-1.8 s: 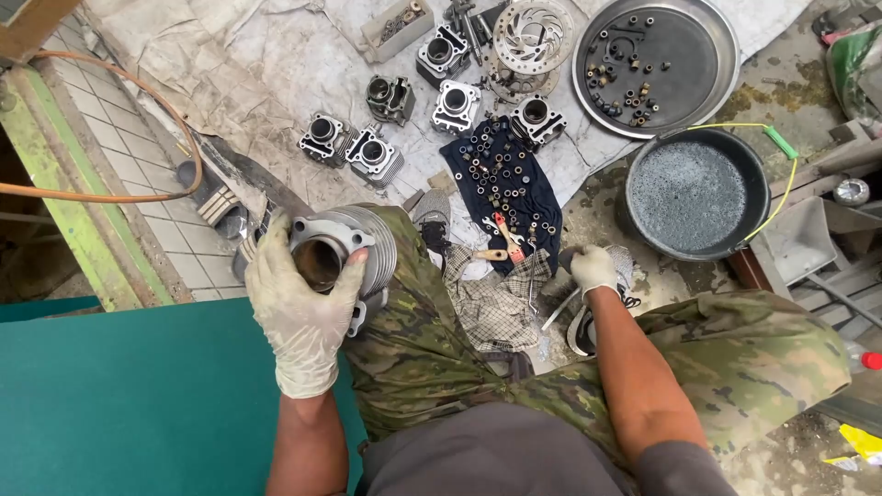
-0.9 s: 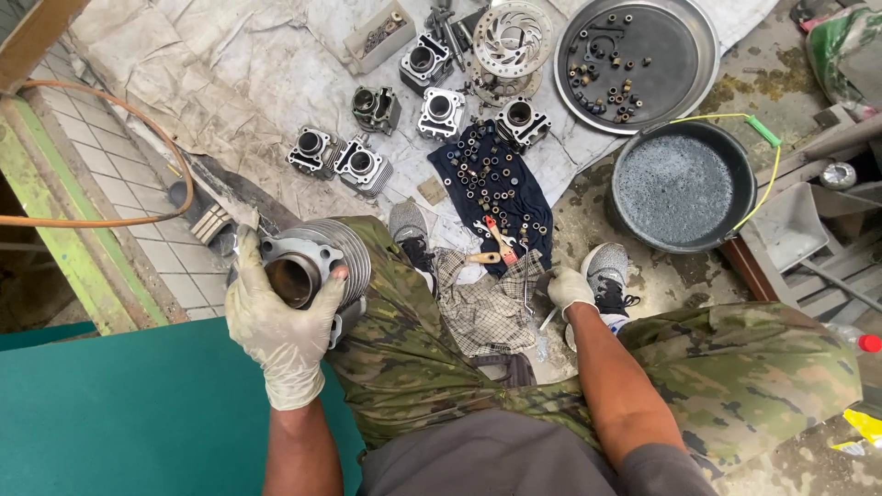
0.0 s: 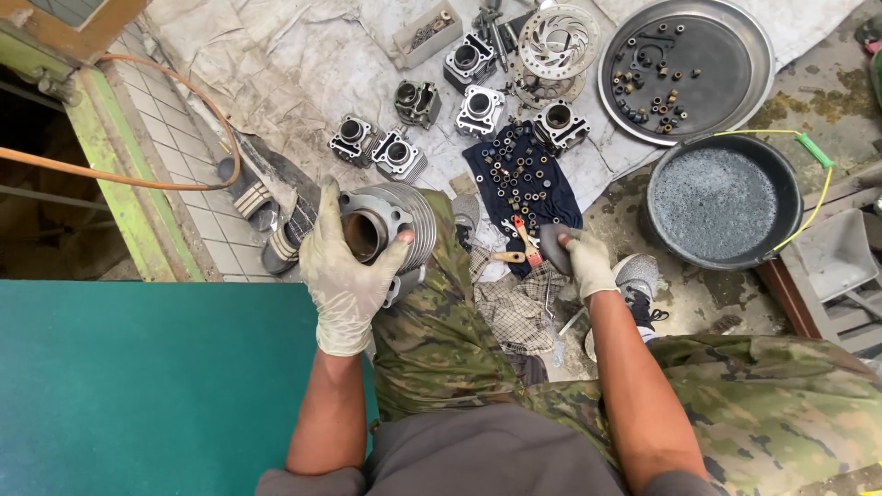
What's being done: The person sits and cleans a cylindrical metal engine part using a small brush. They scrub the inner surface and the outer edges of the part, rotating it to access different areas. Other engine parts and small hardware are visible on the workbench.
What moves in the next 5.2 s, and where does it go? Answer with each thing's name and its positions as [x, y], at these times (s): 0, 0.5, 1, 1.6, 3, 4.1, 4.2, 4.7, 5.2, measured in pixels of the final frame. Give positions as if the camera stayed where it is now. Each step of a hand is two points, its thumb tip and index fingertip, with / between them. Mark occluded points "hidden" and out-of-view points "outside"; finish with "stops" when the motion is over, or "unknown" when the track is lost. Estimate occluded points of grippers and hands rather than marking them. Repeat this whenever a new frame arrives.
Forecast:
finned silver engine cylinder block: [382, 237] [376, 237] [371, 235] [382, 225] [365, 233] [386, 228] [391, 225] [392, 223] [400, 223]
folded gray sandpaper piece: [557, 247] [548, 218] [570, 295] [534, 304] [421, 196] [434, 223] [438, 219] [439, 236] [445, 224]
left hand: [418, 236]/[331, 181] [412, 232]/[328, 180] [406, 236]/[324, 184] [419, 226]/[335, 175] [401, 229]/[315, 186] [419, 222]/[341, 175] [424, 219]/[347, 174] [419, 211]/[347, 171] [409, 211]/[361, 168]
right hand: [558, 237]/[562, 230] [548, 211]/[542, 196] [578, 291]/[582, 291] [541, 301]/[539, 298] [419, 206]/[411, 194] [433, 246]/[434, 219] [442, 241]/[432, 212] [457, 272]/[432, 233] [456, 237]/[438, 223]

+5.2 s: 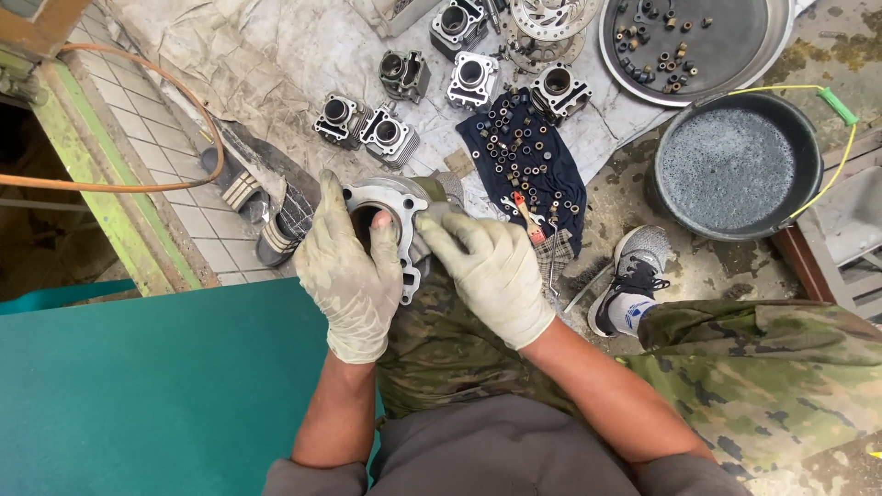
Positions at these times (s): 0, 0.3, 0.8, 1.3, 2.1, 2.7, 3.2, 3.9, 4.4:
folded gray sandpaper piece: [433, 225] [439, 224] [440, 249] [444, 239] [449, 247] [448, 245] [472, 210] [430, 211] [431, 233]
left hand: [389, 219]/[333, 172] [388, 215]/[341, 171] [383, 216]/[343, 175] [385, 213]/[352, 171] [393, 212]/[362, 171] [393, 214]/[359, 167] [391, 225]/[361, 167] [381, 235]/[387, 179] [374, 232]/[378, 178]
right hand: [445, 238]/[425, 224] [452, 238]/[431, 221] [441, 258]/[422, 243] [451, 258]/[423, 242] [452, 276]/[431, 257] [455, 271]/[433, 257] [501, 223]/[473, 209] [448, 286]/[424, 222] [427, 310]/[419, 223]

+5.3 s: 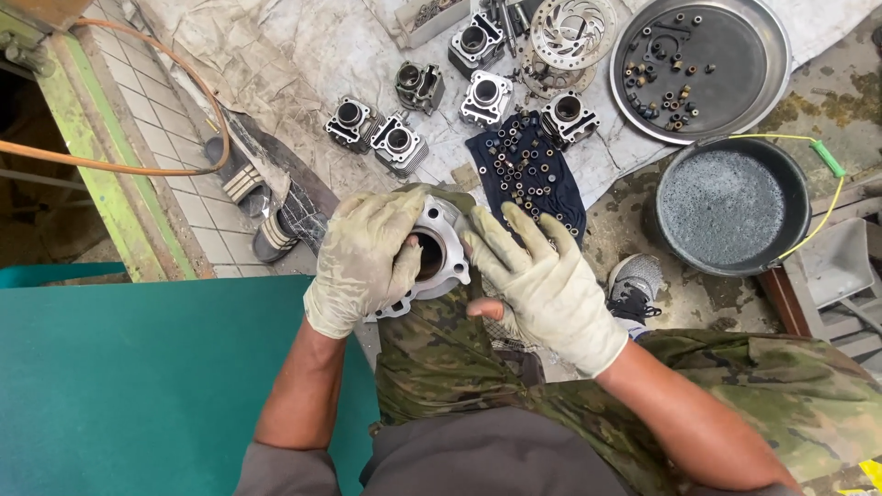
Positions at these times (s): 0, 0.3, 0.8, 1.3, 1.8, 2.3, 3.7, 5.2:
folded gray sandpaper piece: [467, 234] [471, 241] [455, 214] [458, 202] [461, 211] [456, 216] [466, 247] [450, 219]
left hand: [420, 237]/[429, 195] [420, 238]/[430, 201] [421, 237]/[432, 198] [423, 235]/[430, 198] [422, 235]/[431, 198] [430, 244]/[441, 189] [420, 248]/[402, 154] [423, 254]/[407, 169]
right hand: [465, 320]/[462, 234] [471, 295]/[461, 246] [485, 233]/[448, 211] [500, 257]/[457, 208] [492, 287]/[463, 221] [491, 261]/[454, 229] [490, 282]/[453, 252] [498, 272]/[445, 235]

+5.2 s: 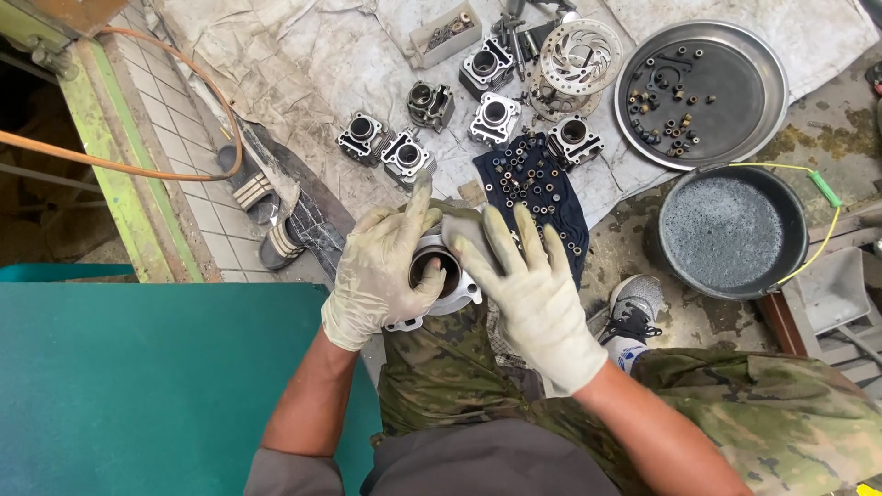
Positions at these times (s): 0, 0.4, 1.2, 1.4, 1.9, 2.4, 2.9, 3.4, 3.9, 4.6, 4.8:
finned silver engine cylinder block: [434, 271] [432, 270] [429, 265] [431, 267] [431, 269] [433, 268] [435, 268] [438, 267] [435, 266] [457, 264] [470, 261]
folded gray sandpaper piece: [464, 231] [476, 266] [454, 223] [440, 212] [436, 209] [438, 208] [439, 210] [444, 207] [493, 290] [527, 255] [545, 235]
left hand: [437, 264]/[427, 182] [437, 264]/[423, 177] [438, 257]/[410, 170] [434, 255]/[411, 177] [437, 257]/[410, 176] [441, 257]/[412, 177] [440, 257]/[410, 177] [445, 255]/[417, 175] [442, 251]/[408, 176] [462, 248]/[435, 186] [476, 245]/[451, 197]
right hand: [508, 284]/[459, 246] [505, 295]/[458, 268] [495, 275]/[450, 235] [480, 255]/[427, 219] [476, 273]/[423, 216] [476, 270]/[425, 212] [467, 253]/[424, 218] [479, 269]/[430, 212] [514, 331]/[496, 296] [565, 239]/[545, 256] [584, 227]/[571, 241]

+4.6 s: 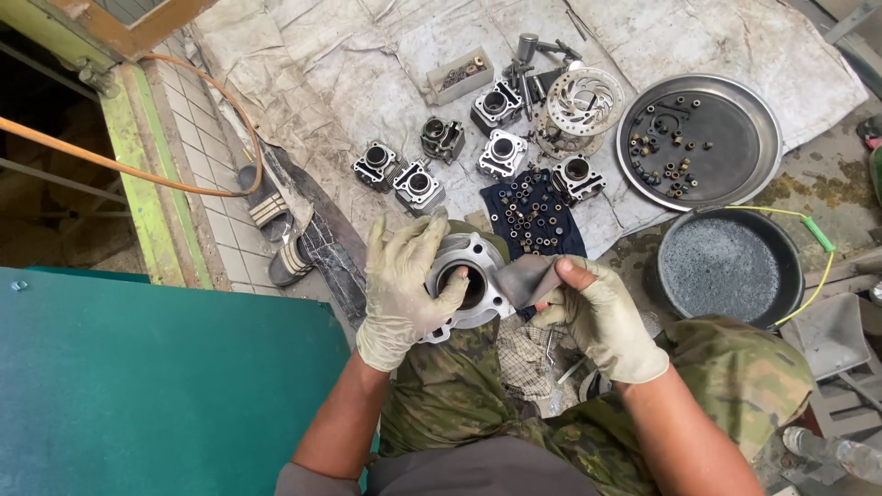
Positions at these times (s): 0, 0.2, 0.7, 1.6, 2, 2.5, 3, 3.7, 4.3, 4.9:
finned silver engine cylinder block: [460, 284] [472, 282] [495, 270] [473, 274] [472, 272] [474, 270] [472, 272] [467, 271] [475, 278] [470, 272]
folded gray sandpaper piece: [526, 280] [544, 262] [591, 247] [556, 244] [512, 268] [499, 237] [484, 221] [508, 284] [494, 235] [489, 228]
left hand: [465, 269]/[443, 210] [479, 267]/[457, 221] [497, 249]/[496, 232] [477, 252]/[475, 237] [473, 250]/[474, 233] [478, 248]/[474, 232] [473, 248]/[472, 233] [464, 245]/[469, 233] [476, 255]/[480, 237] [471, 256]/[450, 191]
right hand: [562, 266]/[544, 281] [580, 256]/[568, 268] [626, 248]/[604, 251] [552, 245]/[554, 232] [525, 322]/[503, 263] [524, 326]/[501, 243] [466, 321]/[486, 222] [498, 355]/[505, 274] [504, 320]/[496, 235] [505, 313]/[492, 230]

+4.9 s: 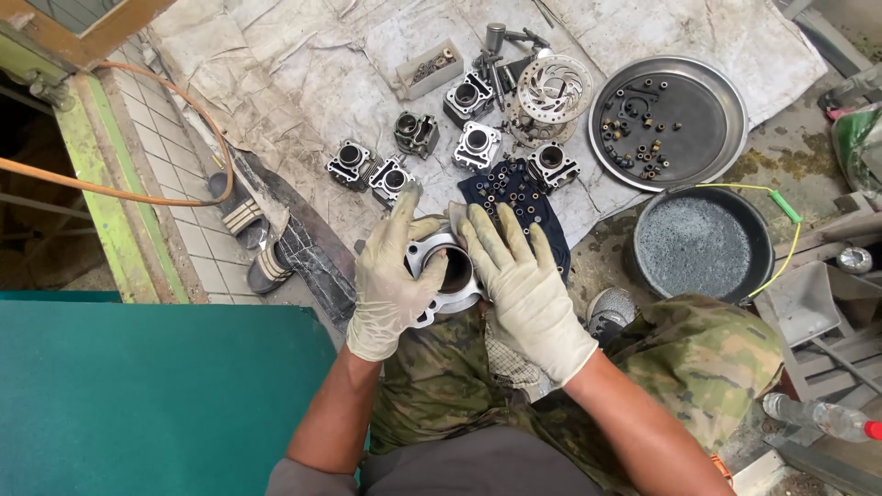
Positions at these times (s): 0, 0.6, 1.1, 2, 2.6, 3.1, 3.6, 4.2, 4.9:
folded gray sandpaper piece: [462, 223] [511, 268] [510, 298] [477, 238] [481, 259] [479, 302] [474, 245] [449, 237] [437, 229]
left hand: [444, 252]/[417, 188] [448, 256]/[390, 184] [426, 255]/[387, 178] [445, 257]/[422, 168] [439, 254]/[402, 165] [447, 252]/[409, 166] [442, 261]/[409, 172] [443, 268]/[420, 168] [444, 263]/[407, 168]
right hand: [484, 307]/[464, 225] [512, 277]/[505, 260] [516, 314]/[510, 295] [519, 293]/[475, 236] [511, 325]/[481, 264] [499, 317]/[480, 293] [505, 320]/[474, 260] [463, 320]/[452, 241] [458, 270]/[444, 221]

